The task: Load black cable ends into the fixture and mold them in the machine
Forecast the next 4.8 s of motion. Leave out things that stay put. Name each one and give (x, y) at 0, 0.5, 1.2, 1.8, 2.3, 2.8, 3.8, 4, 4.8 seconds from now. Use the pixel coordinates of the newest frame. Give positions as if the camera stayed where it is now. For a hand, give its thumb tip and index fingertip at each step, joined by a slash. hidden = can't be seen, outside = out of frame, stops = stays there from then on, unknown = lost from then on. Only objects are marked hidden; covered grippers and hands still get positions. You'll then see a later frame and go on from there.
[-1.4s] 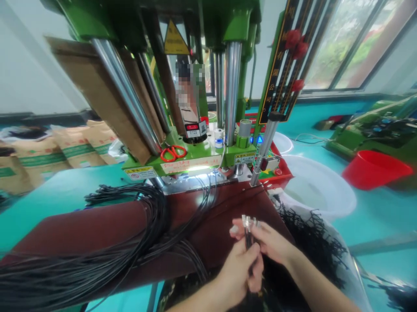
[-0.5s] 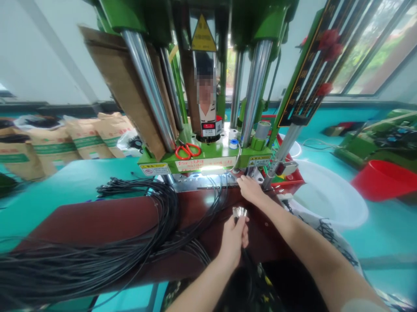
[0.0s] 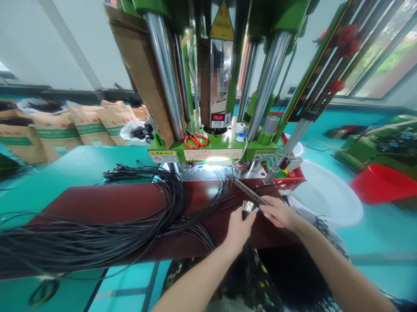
black cable bundle with metal plugs: (245, 225) (252, 236) (251, 235) (248, 237) (247, 238) (246, 237) (243, 237) (242, 237) (241, 239)
metal fixture bar: (250, 193) (258, 197) (256, 196) (253, 199) (252, 203) (249, 202) (247, 206) (246, 205) (243, 207)
left hand: (257, 211)/(252, 215) (266, 218)/(261, 220) (260, 213)/(254, 217) (252, 209)/(251, 215) (254, 213)/(248, 218) (255, 213)/(247, 219) (249, 208)/(240, 215) (249, 206)/(239, 214) (245, 208)/(238, 215)
right hand: (259, 203)/(256, 204) (269, 208)/(259, 203) (267, 211)/(261, 203) (266, 214)/(258, 206) (266, 215)/(257, 207) (264, 220)/(255, 208) (264, 222)/(254, 212) (264, 222)/(253, 211) (261, 226)/(251, 212)

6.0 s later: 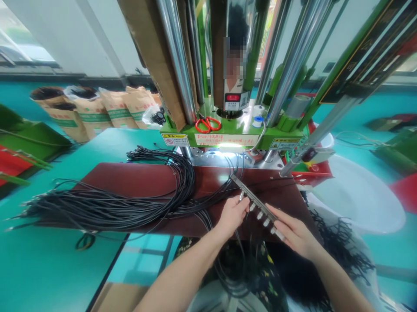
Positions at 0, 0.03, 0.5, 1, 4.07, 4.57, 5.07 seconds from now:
black cable bundle with metal plugs: (241, 232) (241, 232) (242, 235) (241, 236) (245, 197) stops
metal fixture bar: (255, 200) (255, 200) (258, 203) (254, 205) (262, 189) stops
black cable bundle with molded ends: (225, 189) (225, 189) (225, 189) (225, 189) (237, 168) (236, 161) (254, 171)
left hand: (251, 196)/(247, 209) (251, 196)/(247, 209) (245, 196)/(241, 214) (245, 197)/(234, 213) (236, 152)/(240, 152) (234, 145)/(239, 140) (245, 149)/(255, 152)
right hand: (275, 221)/(265, 206) (275, 221)/(265, 206) (277, 219)/(267, 206) (274, 223)/(264, 208) (252, 151)/(250, 148) unknown

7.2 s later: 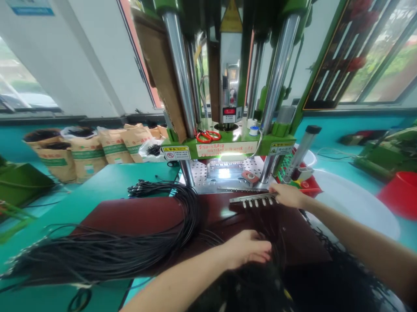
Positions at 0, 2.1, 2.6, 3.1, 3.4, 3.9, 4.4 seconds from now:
black cable bundle with metal plugs: (268, 228) (234, 180) (234, 182) (233, 184) (232, 185) (231, 184) (227, 183)
left hand: (272, 245)/(267, 240) (229, 166)/(227, 167) unknown

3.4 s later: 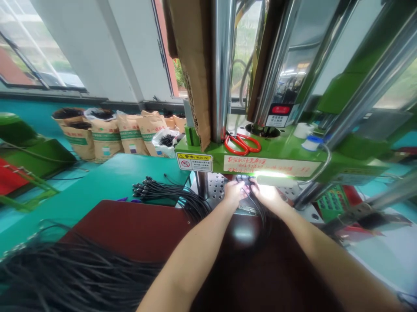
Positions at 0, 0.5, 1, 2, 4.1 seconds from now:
black cable bundle with metal plugs: (260, 211) (259, 208) (255, 206) (257, 203) (256, 208)
right hand: (253, 186)/(250, 181) (252, 183)/(250, 181) (252, 182)/(249, 180) (260, 180)/(263, 178) (256, 179)/(252, 181)

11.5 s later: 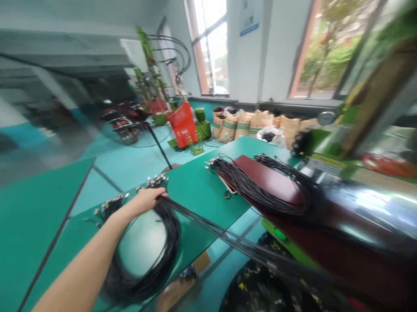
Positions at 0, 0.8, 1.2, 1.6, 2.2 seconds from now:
second black cable bundle with metal plugs: (225, 235) outside outside outside outside
left hand: (163, 194)/(163, 198) (316, 204)/(326, 204) outside outside outside

